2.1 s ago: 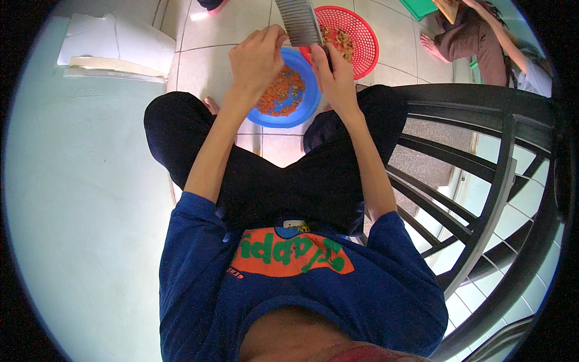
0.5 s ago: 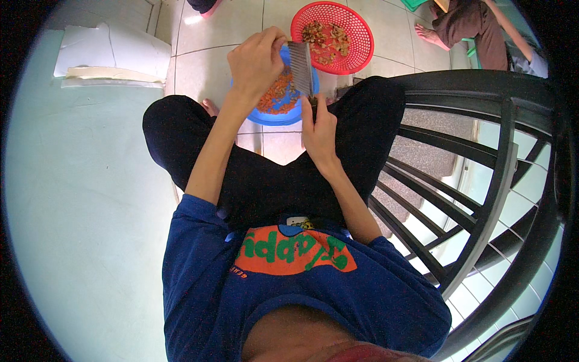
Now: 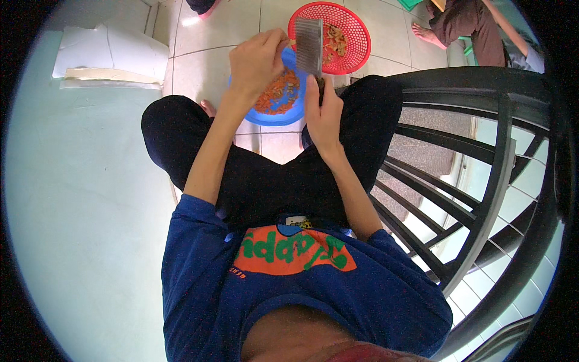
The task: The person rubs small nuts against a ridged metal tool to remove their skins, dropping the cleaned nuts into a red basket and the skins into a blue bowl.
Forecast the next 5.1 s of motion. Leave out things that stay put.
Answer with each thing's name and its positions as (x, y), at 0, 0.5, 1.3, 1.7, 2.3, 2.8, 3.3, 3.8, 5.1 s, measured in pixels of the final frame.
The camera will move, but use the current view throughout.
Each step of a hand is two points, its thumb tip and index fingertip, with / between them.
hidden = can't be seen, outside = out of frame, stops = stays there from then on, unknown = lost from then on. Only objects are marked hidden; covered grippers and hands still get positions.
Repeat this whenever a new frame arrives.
ridged metal knife with black handle: (309, 50) (309, 44) (306, 47) (307, 54) (306, 69) (308, 77) (312, 44) (313, 28) (323, 33)
small yellowish nut: (292, 42) (292, 43) (289, 43) (292, 44) (291, 41) (281, 34) (294, 44) stops
right hand: (310, 80)/(311, 87) (309, 74)/(310, 81) (306, 77)/(307, 82) (304, 84)/(306, 89) (302, 101)/(305, 104) (308, 105)/(307, 108) (310, 74)/(308, 82) (310, 62)/(311, 65) (323, 62)/(321, 65)

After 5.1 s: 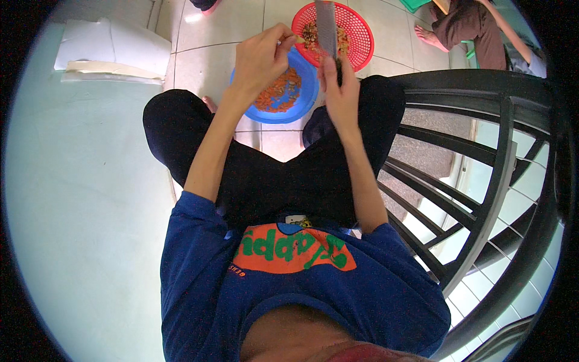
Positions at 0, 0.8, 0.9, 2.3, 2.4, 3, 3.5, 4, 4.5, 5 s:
ridged metal knife with black handle: (327, 32) (322, 19) (323, 20) (320, 22) (322, 22) (333, 21) (329, 22) stops
small yellowish nut: (300, 40) (301, 47) (303, 46) (309, 54) (308, 54) (300, 44) stops
left hand: (292, 39)/(290, 37) (301, 47)/(292, 45) (302, 48)/(296, 44) (309, 56)/(309, 59) (308, 55)/(308, 58) (296, 43)/(292, 47) (300, 44)/(295, 48) (298, 45)/(298, 51) stops
right hand: (327, 60)/(324, 63) (306, 49)/(314, 46) (307, 49)/(315, 47) (308, 56)/(316, 46) (307, 55)/(317, 46) (306, 49)/(320, 45) stops

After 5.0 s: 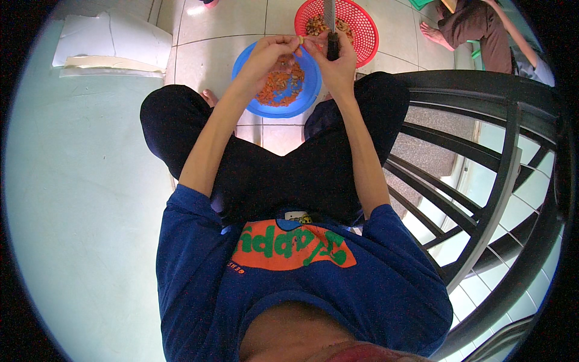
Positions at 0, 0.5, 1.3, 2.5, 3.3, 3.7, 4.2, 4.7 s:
ridged metal knife with black handle: (330, 17) (336, 16) (340, 18) (318, 18) (280, 31) (279, 29) (278, 30) (283, 25)
small yellowish nut: (300, 40) (303, 37) (302, 39) (284, 24) (267, 12) (269, 12) (270, 13) (283, 22)
left hand: (298, 40)/(302, 45) (297, 37)/(304, 43) (301, 41)/(303, 46) (282, 24)/(283, 27) (261, 16)/(267, 20) (264, 18)/(269, 21) (266, 22)/(271, 18) (277, 30)/(281, 24)
right hand: (308, 42)/(318, 40) (309, 40)/(321, 35) (308, 43)/(324, 37) (330, 35)/(316, 47) (298, 51)/(298, 59) (298, 52)/(298, 60) (296, 55)/(296, 58) (299, 52)/(300, 54)

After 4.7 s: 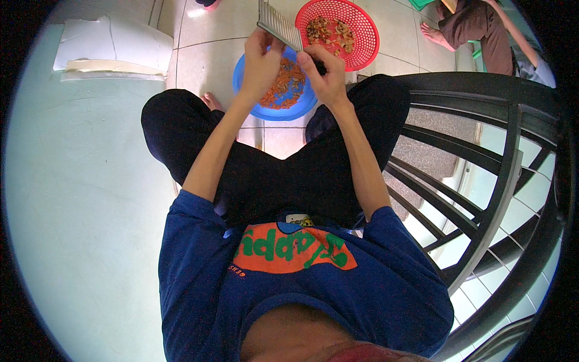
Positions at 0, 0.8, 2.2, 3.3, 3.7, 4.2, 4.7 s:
ridged metal knife with black handle: (283, 29) (331, 20) (318, 19) (279, 33) (277, 36) (276, 38) (271, 41)
small yellowish nut: (283, 25) (303, 41) (291, 32) (267, 19) (267, 19) (263, 19) (258, 19)
left hand: (277, 34)/(281, 27) (299, 39)/(297, 43) (290, 32)/(285, 33) (265, 20)/(265, 26) (263, 31)/(265, 28) (259, 30)/(263, 28) (256, 22)/(260, 25)
right hand: (299, 56)/(300, 58) (305, 46)/(321, 43) (312, 43)/(315, 51) (294, 58)/(295, 65) (291, 61)/(294, 64) (290, 65)/(295, 63) (286, 68)/(293, 65)

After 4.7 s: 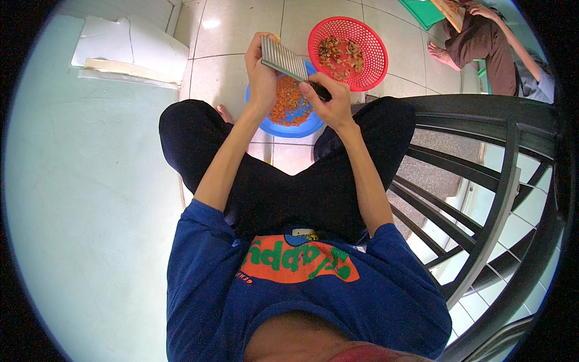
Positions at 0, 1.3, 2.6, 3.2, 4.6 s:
ridged metal knife with black handle: (287, 60) (287, 62) (295, 60) (345, 37) (343, 39)
small yellowish nut: (276, 38) (278, 39) (294, 47) hidden (314, 59)
left hand: (273, 41)/(277, 44) (274, 51)/(278, 46) (290, 59)/(291, 44) (296, 52)/(297, 61) (311, 63)/(311, 53)
right hand: (299, 87)/(306, 84) (300, 88)/(305, 85) (306, 86)/(309, 85) (334, 65)/(333, 72) (319, 65)/(332, 65)

